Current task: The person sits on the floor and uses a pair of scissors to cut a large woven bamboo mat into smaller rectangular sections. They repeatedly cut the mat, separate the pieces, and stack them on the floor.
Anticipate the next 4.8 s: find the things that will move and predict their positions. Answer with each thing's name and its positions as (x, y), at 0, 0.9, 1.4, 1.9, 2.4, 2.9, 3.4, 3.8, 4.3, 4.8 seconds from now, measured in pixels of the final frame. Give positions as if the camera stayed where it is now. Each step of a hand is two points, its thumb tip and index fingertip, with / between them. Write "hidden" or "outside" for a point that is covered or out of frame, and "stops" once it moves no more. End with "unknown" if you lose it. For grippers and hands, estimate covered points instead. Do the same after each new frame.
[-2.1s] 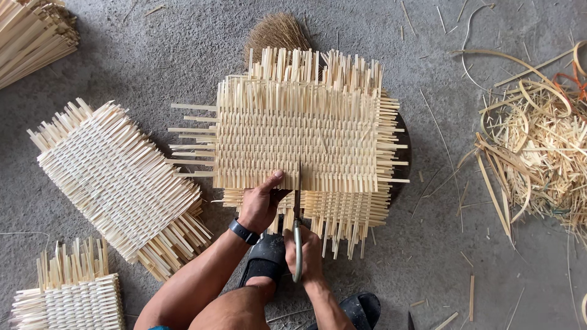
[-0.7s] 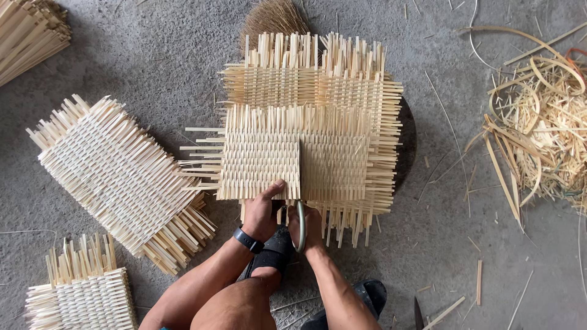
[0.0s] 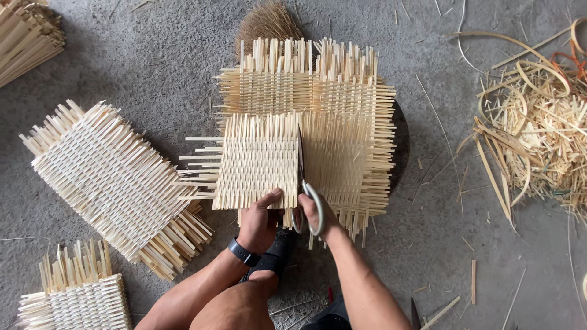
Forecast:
scissors with pale gray handles: (305, 186) (268, 228) (263, 243) (263, 243) (263, 243) (255, 238) (256, 244) (266, 259) (295, 287) (295, 291)
woven bamboo mat with long strips on one end: (260, 162) (224, 127) (344, 160) (342, 163) (338, 162) (148, 128) (135, 134) (136, 140) stops
small trimmed woven bamboo piece: (335, 163) (335, 163) (334, 164) (334, 164) (334, 164) (152, 132) (144, 143) (133, 137) hidden hidden
woven bamboo mat with long strips on both ends: (347, 101) (347, 101) (347, 101) (347, 101) (347, 101) (347, 101) (347, 101) (347, 101) (360, 150) (368, 153)
left hand: (275, 193)/(280, 189) (255, 183)/(255, 174) (302, 191)/(308, 173) (301, 164)/(291, 151) (307, 167)/(302, 166) (136, 162)/(134, 160) (122, 152)/(113, 154) (176, 156)/(170, 149) (329, 130)/(303, 121) (328, 132)/(320, 129)
right hand: (301, 196)/(297, 207) (260, 241)/(282, 231) (307, 206)/(318, 183) (338, 195)/(336, 189) (337, 196)/(330, 192) (270, 245)/(281, 231) (264, 258)/(272, 233) (282, 284)/(284, 264) (309, 310)/(309, 296) (312, 317)/(310, 299)

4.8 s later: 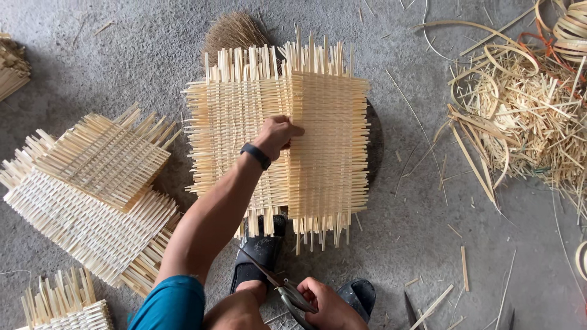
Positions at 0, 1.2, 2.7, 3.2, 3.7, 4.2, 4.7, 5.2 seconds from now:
scissors with pale gray handles: (283, 290) (344, 228) (369, 235) (369, 235) (358, 236) (294, 276) (283, 234) (282, 232)
woven bamboo mat with long strips on both ends: (326, 145) (262, 156) (300, 152) (294, 154) (280, 166) (274, 163) stops
left hand: (303, 129)/(295, 126) (229, 182)/(232, 183) (237, 181)/(241, 184) (240, 182)/(244, 182) (245, 187)/(250, 185) (250, 186)/(255, 184) (253, 189)/(259, 186) (254, 189)/(260, 187)
right hand: (300, 314)/(298, 296) (327, 239)/(339, 243) (335, 184)/(337, 179) (335, 183)/(338, 185) (344, 251)/(357, 248) (287, 278)/(283, 290) (271, 234)/(270, 247) (272, 235)/(271, 252)

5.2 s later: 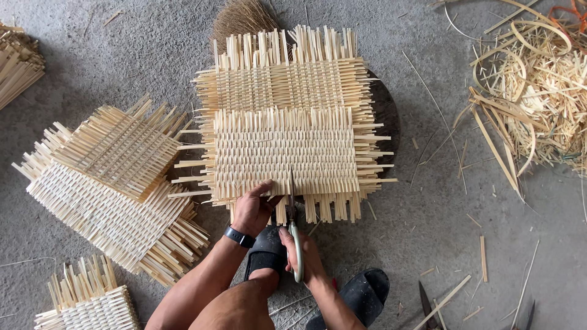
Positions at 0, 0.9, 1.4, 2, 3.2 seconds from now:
scissors with pale gray handles: (293, 226) (294, 219) (297, 202) (311, 186) (259, 227)
woven bamboo mat with long strips on both ends: (285, 153) (287, 156) (291, 155) (288, 157) (295, 139)
left hand: (265, 184)/(271, 181) (268, 187)/(273, 183) (269, 185)/(275, 182) (264, 181)/(269, 180) (264, 164)/(258, 152)
right hand: (284, 230)/(283, 246) (284, 222)/(288, 234) (288, 206)/(289, 219) (304, 192)/(300, 205) (281, 215)/(291, 185)

